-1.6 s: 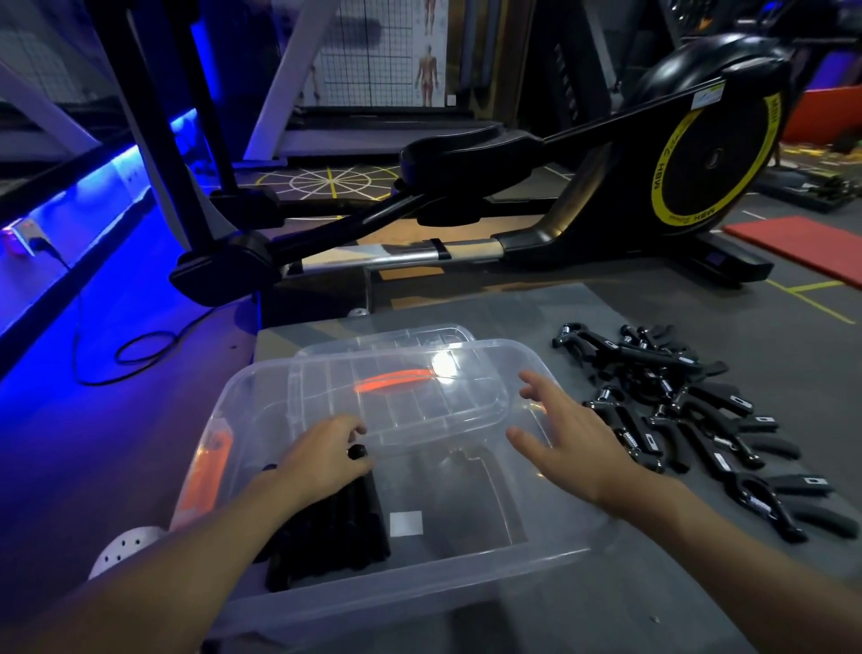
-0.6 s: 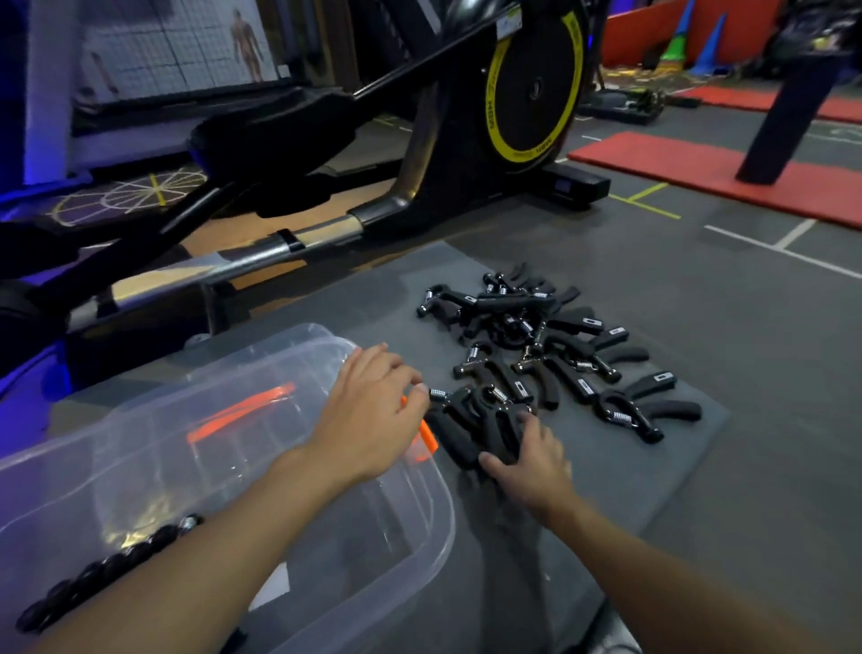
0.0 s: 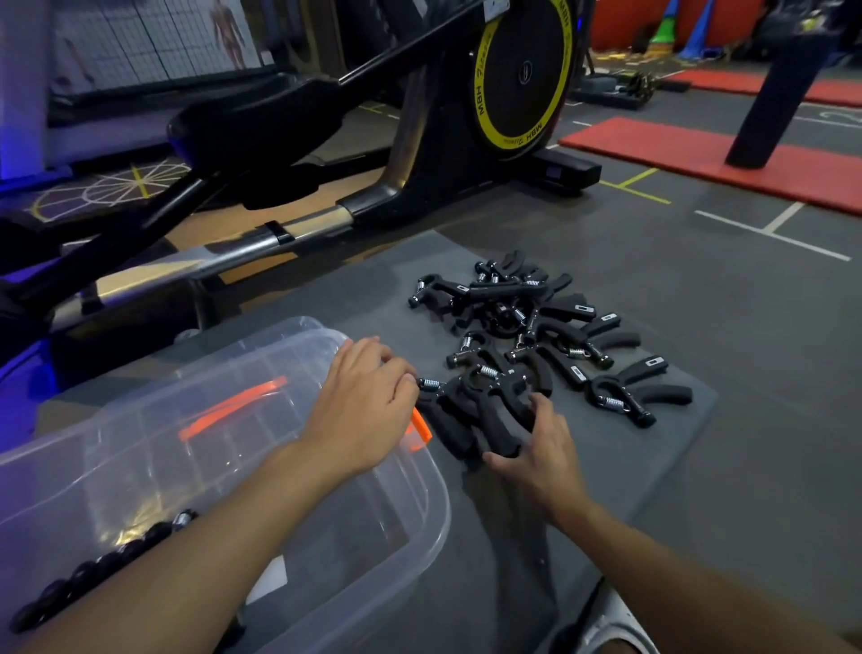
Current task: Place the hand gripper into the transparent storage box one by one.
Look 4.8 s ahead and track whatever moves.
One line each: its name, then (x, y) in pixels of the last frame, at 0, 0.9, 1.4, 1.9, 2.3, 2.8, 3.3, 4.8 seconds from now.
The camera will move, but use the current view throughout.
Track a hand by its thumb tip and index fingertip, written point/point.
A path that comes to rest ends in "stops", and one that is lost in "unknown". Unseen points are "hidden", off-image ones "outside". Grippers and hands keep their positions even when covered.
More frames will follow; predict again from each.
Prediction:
black hand gripper: (496, 407) (245, 410) (174, 469) (181, 576) (196, 583) (212, 598) stops
black hand gripper: (446, 418) (446, 418) (446, 418) (446, 418) (446, 418) (446, 418) (446, 418) (454, 323)
left hand: (405, 370)/(414, 379) (312, 293)/(295, 287) (209, 388)/(198, 377) (190, 526)/(192, 518) (180, 549)/(180, 544) (195, 519)/(193, 480) (387, 374)/(380, 349) (403, 316)/(384, 293)
right hand: (483, 453)/(526, 392) (346, 486)/(340, 329) (293, 470)/(330, 333) (305, 461)/(324, 361) (304, 464)/(322, 371) (319, 445)/(325, 368) (460, 390)/(467, 379) (459, 378)/(503, 299)

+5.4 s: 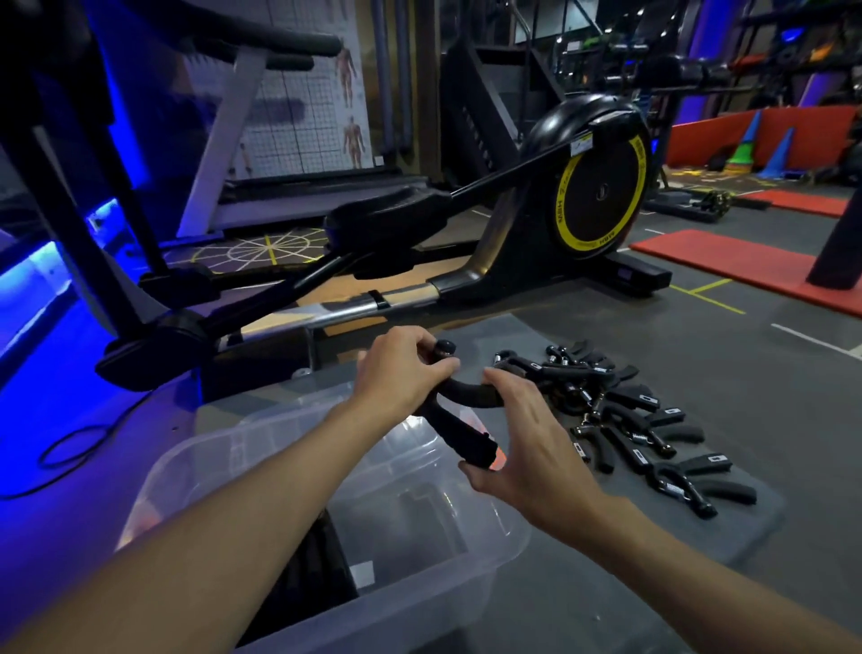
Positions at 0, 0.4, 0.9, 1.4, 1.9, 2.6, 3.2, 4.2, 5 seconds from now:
black hand gripper: (455, 409) (397, 464) (352, 529) (344, 549) (348, 552) (354, 559) stops
black hand gripper: (542, 434) (542, 434) (542, 434) (542, 434) (542, 434) (542, 434) (545, 423) (545, 431) (474, 366)
left hand: (465, 358)/(447, 358) (395, 416)/(387, 411) (348, 489)/(342, 487) (334, 513)/(328, 510) (335, 516)/(329, 512) (431, 408)/(433, 401) (506, 405)/(497, 402) (503, 403)/(499, 407) (444, 370)/(440, 349)
right hand: (463, 472)/(479, 370) (426, 486)/(456, 388) (416, 483)/(435, 407) (418, 488)/(435, 412) (418, 486)/(436, 410) (484, 412)/(487, 396) (533, 444)/(562, 427) (537, 459)/(571, 442) (468, 410)/(512, 381)

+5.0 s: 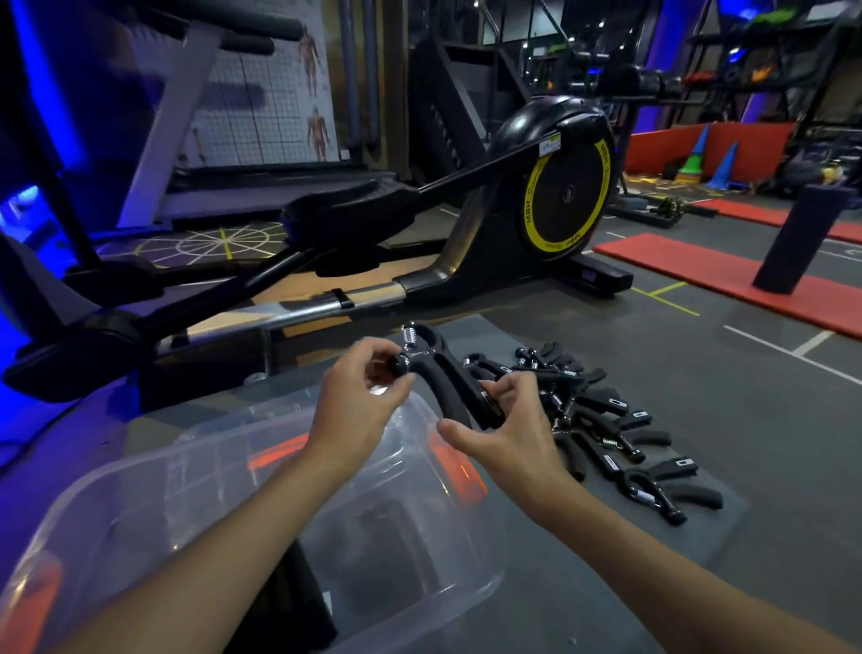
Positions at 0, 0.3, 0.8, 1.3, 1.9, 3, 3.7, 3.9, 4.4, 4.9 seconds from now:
black hand gripper: (444, 378) (374, 434) (315, 540) (309, 570) (317, 575) hidden hidden hidden hidden hidden
black hand gripper: (595, 401) (595, 401) (595, 401) (595, 401) (595, 401) (595, 401) (599, 402) (599, 403) (588, 410) (530, 444)
black hand gripper: (586, 452) (586, 452) (586, 452) (586, 452) (586, 452) (570, 435) (570, 453) (570, 454) (577, 465) (533, 515)
black hand gripper: (626, 434) (626, 434) (626, 434) (626, 434) (626, 434) (626, 434) (632, 426) (632, 427) (629, 432) (586, 466)
left hand: (411, 380)/(406, 357) (360, 398)/(353, 380) (313, 503)/(314, 490) (305, 537)/(301, 530) (307, 533)/(305, 518) (511, 407)/(504, 402) (518, 411)/(508, 392) (519, 411)/(509, 395) (520, 406)/(510, 396) (515, 411)/(505, 400)
right hand: (438, 427)/(486, 393) (400, 440)/(427, 406) (403, 461)/(415, 421) (405, 463)/(413, 425) (405, 463)/(414, 424) (555, 423)/(568, 421) (538, 424)/(577, 392) (538, 419)/(581, 394) (542, 439)/(573, 395) (499, 484)/(525, 435)

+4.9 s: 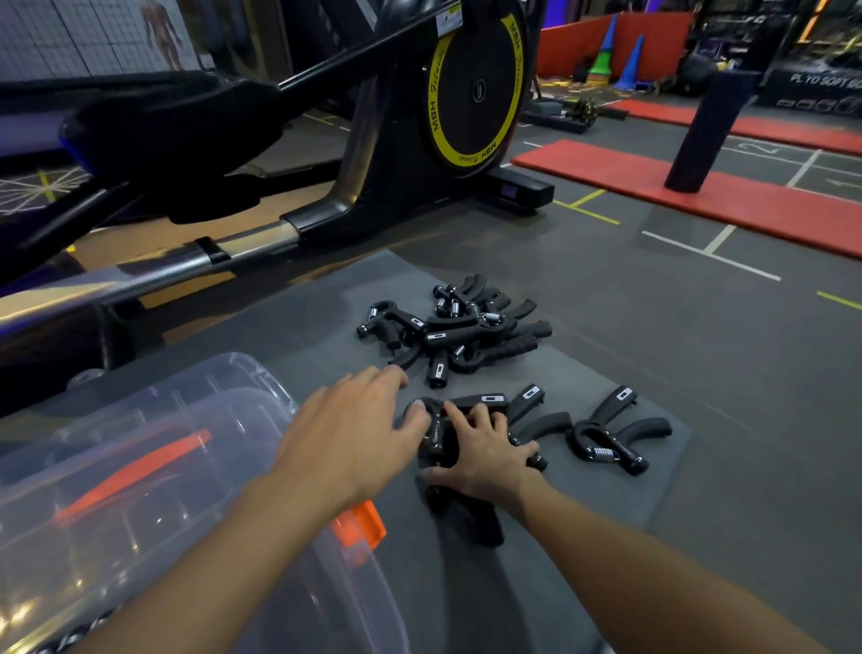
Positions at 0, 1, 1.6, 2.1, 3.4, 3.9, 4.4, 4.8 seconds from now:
black hand gripper: (614, 436) (540, 460) (553, 483) (564, 490) (109, 635) outside outside outside
black hand gripper: (455, 410) (438, 413) stops
black hand gripper: (523, 423) (495, 436) stops
left hand: (420, 395)/(407, 377) (416, 399)/(403, 390) (415, 398)/(405, 397) (414, 400)/(411, 404) (78, 553)/(59, 543) (121, 622)/(113, 628) (143, 624)/(143, 610) (171, 565)/(169, 532)
right hand: (420, 471)/(448, 400) (537, 460)/(557, 405) (544, 497)/(571, 423) (570, 513)/(602, 438) (221, 551)/(248, 461) (227, 548)/(255, 476) (225, 557)/(254, 479) (225, 544)/(253, 475)

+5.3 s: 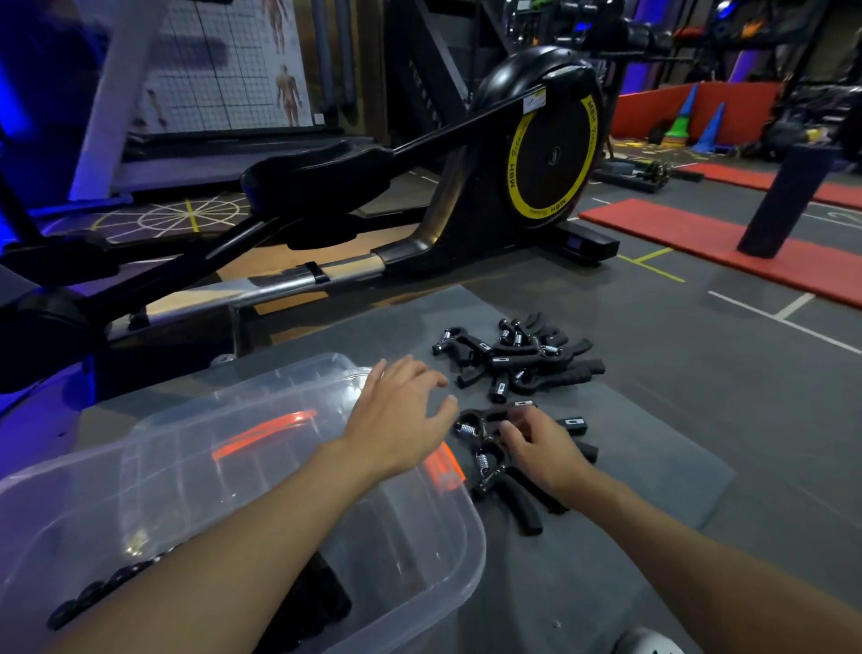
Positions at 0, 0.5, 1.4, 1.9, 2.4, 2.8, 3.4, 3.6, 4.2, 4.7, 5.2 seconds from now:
black hand gripper: (489, 422) (489, 424) (487, 371) (386, 380) (336, 517) (330, 545) (350, 568) stops
black hand gripper: (509, 485) (509, 485) (509, 485) (509, 485) (509, 485) (509, 485) (509, 485) (509, 485) (509, 484) (506, 487) (498, 422)
left hand: (452, 397)/(448, 380) (450, 407)/(453, 376) (448, 404)/(443, 368) (366, 362)/(355, 333) (330, 479)/(322, 470) (320, 511)/(305, 504) (325, 481)/(321, 464) (382, 438)/(383, 428) (449, 430)/(441, 408) (452, 431)/(443, 403) (453, 427)/(448, 403)
right hand: (501, 422)/(502, 423) (498, 428)/(514, 388) (483, 397)/(512, 396) (387, 366)/(401, 401) (380, 423)/(394, 389) (381, 423)/(400, 384) (385, 423)/(398, 389) (432, 400)/(427, 426) (509, 509)/(538, 467) (500, 531)/(530, 472) (495, 461)/(525, 428)

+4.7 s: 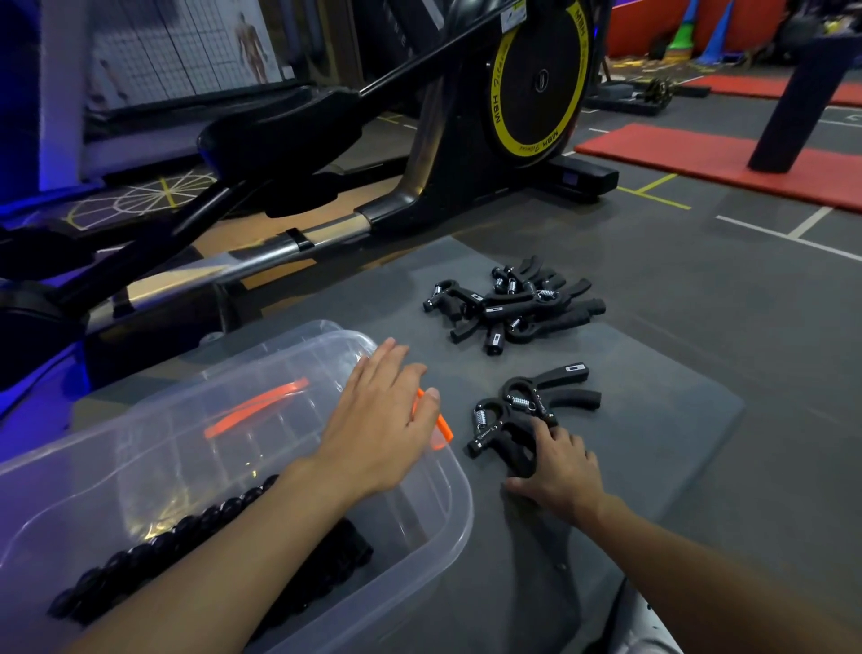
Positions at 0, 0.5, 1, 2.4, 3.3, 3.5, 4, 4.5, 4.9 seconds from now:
black hand gripper: (504, 438) (487, 375) (378, 305) (337, 490) (358, 515) stops
black hand gripper: (545, 395) (545, 395) (545, 395) (545, 395) (545, 395) (545, 395) (537, 395) (518, 413) (519, 415)
left hand: (431, 389)/(425, 361) (432, 385)/(430, 360) (356, 304)/(348, 273) (321, 460)/(320, 452) (334, 421)/(327, 402) (375, 379)/(367, 358) (433, 381)/(434, 342) stops
right hand: (500, 483)/(529, 421) (487, 415)/(517, 378) (383, 353)/(423, 297) (354, 367)/(356, 346) (371, 351)/(359, 349) (435, 348)/(424, 349) (544, 394)/(553, 388) (517, 430)/(539, 392) (529, 442)/(554, 391)

